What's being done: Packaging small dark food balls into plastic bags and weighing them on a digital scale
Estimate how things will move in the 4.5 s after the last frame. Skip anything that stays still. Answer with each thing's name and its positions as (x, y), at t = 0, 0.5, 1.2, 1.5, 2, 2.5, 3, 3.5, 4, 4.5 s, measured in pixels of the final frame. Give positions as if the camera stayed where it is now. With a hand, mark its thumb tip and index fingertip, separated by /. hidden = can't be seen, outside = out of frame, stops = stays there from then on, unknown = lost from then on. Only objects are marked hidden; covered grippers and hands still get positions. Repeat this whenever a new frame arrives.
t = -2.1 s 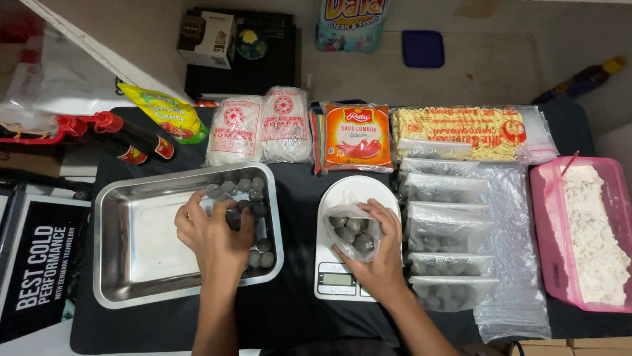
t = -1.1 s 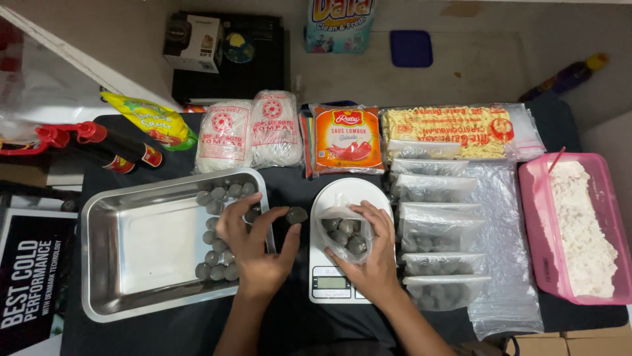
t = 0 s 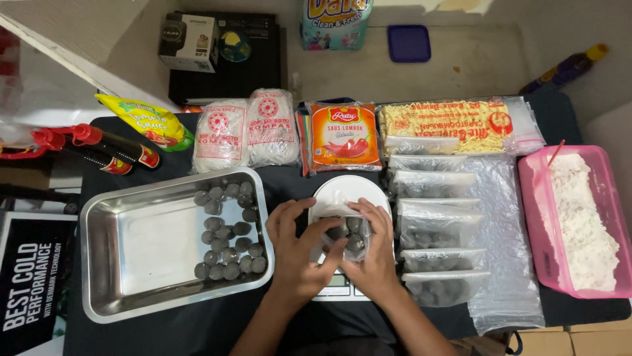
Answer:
small dark food ball: hidden hidden hidden hidden (221, 231) (220, 216) (239, 216) (329, 228) hidden hidden
left hand: (342, 237)/(337, 222) (334, 232)/(331, 221) (293, 221)/(292, 211) (233, 224)/(234, 212) (226, 243)/(221, 225) (225, 224)/(213, 212) (243, 222)/(229, 211) (330, 236)/(321, 219) (329, 235)/(323, 217) (308, 220)/(318, 205)
right hand: (340, 243)/(358, 215) (336, 244)/(358, 214) (326, 248)/(358, 215) (325, 250)/(356, 216) (325, 249)/(356, 216) (324, 250)/(357, 216) (323, 250)/(357, 215) (329, 248)/(357, 209) (331, 249)/(356, 210) (327, 272)/(372, 213)

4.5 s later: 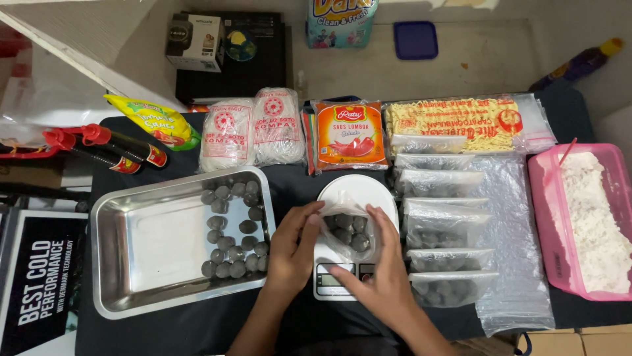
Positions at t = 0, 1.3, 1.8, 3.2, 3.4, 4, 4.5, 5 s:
clear plastic bag of dark balls: (349, 229) (366, 227) (364, 230) (362, 229) (364, 218) (366, 219) (373, 211) (367, 211)
left hand: (313, 218)/(324, 203) (344, 227)/(341, 209) (346, 229)/(346, 224) (357, 237)/(349, 206) (326, 224)/(337, 202) (334, 231)/(343, 204) (355, 220)/(368, 206) (325, 221)/(340, 188)
right hand: (333, 270)/(378, 211) (390, 223)/(382, 204) (377, 229)/(380, 215) (369, 229)/(382, 213) (394, 213)/(402, 214) (406, 217)/(410, 200) (391, 220)/(399, 207) (407, 211)/(413, 210)

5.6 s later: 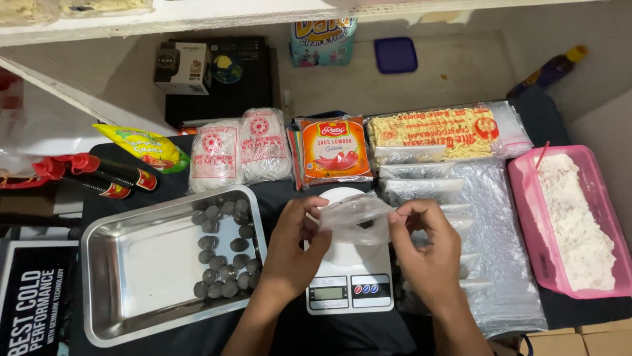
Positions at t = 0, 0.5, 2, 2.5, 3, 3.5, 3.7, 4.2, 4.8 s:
clear plastic bag of dark balls: (357, 221) (360, 233) (353, 240) (359, 231) (365, 233) (353, 236) (351, 234) (351, 235) (354, 225)
left hand: (325, 232)/(327, 208) (329, 232)/(333, 214) (307, 237)/(325, 222) (328, 242)/(350, 239) (340, 256)/(329, 248) (317, 253)/(317, 250) (311, 241)/(307, 245) (312, 232)/(302, 232) (318, 221)/(319, 214)
right hand: (393, 215)/(398, 219) (390, 228)/(380, 208) (396, 233)/(393, 227) (412, 229)/(393, 213) (396, 274)/(386, 244) (405, 261)/(396, 256) (394, 243)/(405, 226) (416, 240)/(407, 240) (374, 249)/(394, 218)

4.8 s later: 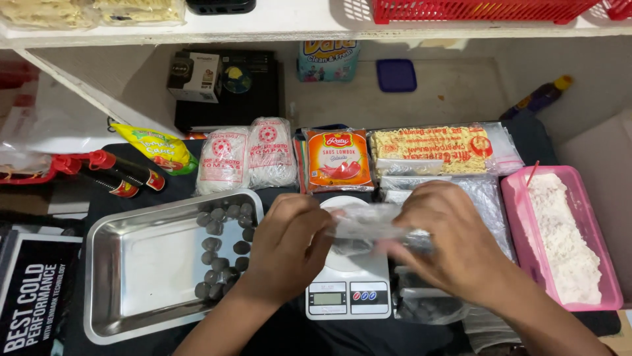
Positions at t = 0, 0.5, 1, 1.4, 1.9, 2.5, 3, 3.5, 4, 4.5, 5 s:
clear plastic bag of dark balls: (361, 227) (363, 241) (388, 250) (373, 237) (375, 213) (373, 212) (378, 233) (378, 244) (379, 247) (375, 231) (396, 252)
left hand: (328, 222)/(330, 215) (338, 218)/(337, 223) (358, 269)/(346, 267) (350, 266)/(321, 249) (322, 210)/(314, 214) (335, 190)/(336, 192) (347, 255)/(327, 234) (343, 236)/(333, 239) (339, 235)/(338, 248) (348, 241)/(318, 214) (368, 238)/(373, 233)
right hand: (379, 251)/(399, 222) (416, 239)/(401, 244) (456, 276)/(446, 272) (445, 236)/(429, 227) (442, 202)/(454, 197) (444, 239)/(444, 228) (437, 251)/(443, 241) (441, 224)/(456, 219) (452, 220)/(453, 217) (449, 216)/(450, 216) (481, 241)/(465, 222)

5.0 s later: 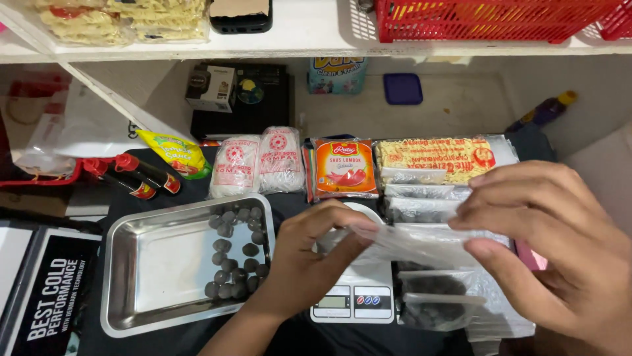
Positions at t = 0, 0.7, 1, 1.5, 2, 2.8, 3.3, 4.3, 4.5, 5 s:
clear plastic bag of dark balls: (395, 247) (400, 295) (398, 293) (384, 272) (383, 251) (391, 261) (359, 193) (359, 235) (356, 234) (348, 249)
left hand: (370, 235)/(374, 231) (392, 279)/(385, 280) (380, 271)/(368, 279) (358, 257)/(345, 257) (364, 234)/(365, 235) (371, 284)/(374, 237) (363, 267)/(368, 254) (350, 280)/(351, 259) (345, 276)/(347, 254) (331, 255)/(343, 248)
right hand: (470, 237)/(456, 220) (392, 309)/(384, 250) (437, 251)/(438, 246) (426, 258)/(434, 259) (441, 259)/(443, 221) (436, 248)/(410, 250) (379, 293)/(379, 239) (360, 290)/(359, 254) (365, 287)/(360, 261) (368, 267)/(356, 248)

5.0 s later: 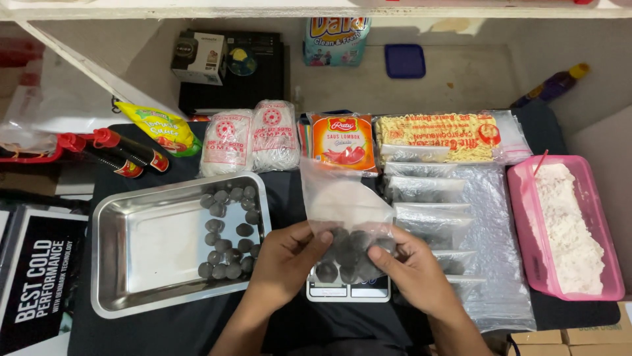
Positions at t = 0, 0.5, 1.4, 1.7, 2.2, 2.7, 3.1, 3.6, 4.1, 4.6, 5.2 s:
clear plastic bag of dark balls: (348, 229) (350, 225) (344, 235) (358, 230) (359, 233) (357, 242) (356, 230) (356, 210) (353, 222) (353, 224) (348, 217)
left hand: (330, 236)/(342, 229) (347, 261)/(347, 216) (330, 228)/(335, 220) (359, 262)/(354, 228) (337, 239)/(352, 224) (333, 235)/(344, 225) (333, 230)/(349, 230) (330, 230)/(333, 225) (322, 229)/(322, 243) (342, 244)/(322, 251) (322, 217)/(316, 236)
right hand: (369, 248)/(355, 228) (362, 255)/(357, 227) (375, 248)/(360, 228) (390, 227)/(376, 224) (377, 252)/(380, 214) (380, 253)/(369, 231) (397, 235)/(377, 231) (382, 235)/(378, 225) (386, 237)/(392, 244) (374, 243)/(387, 250) (380, 232)/(385, 242)

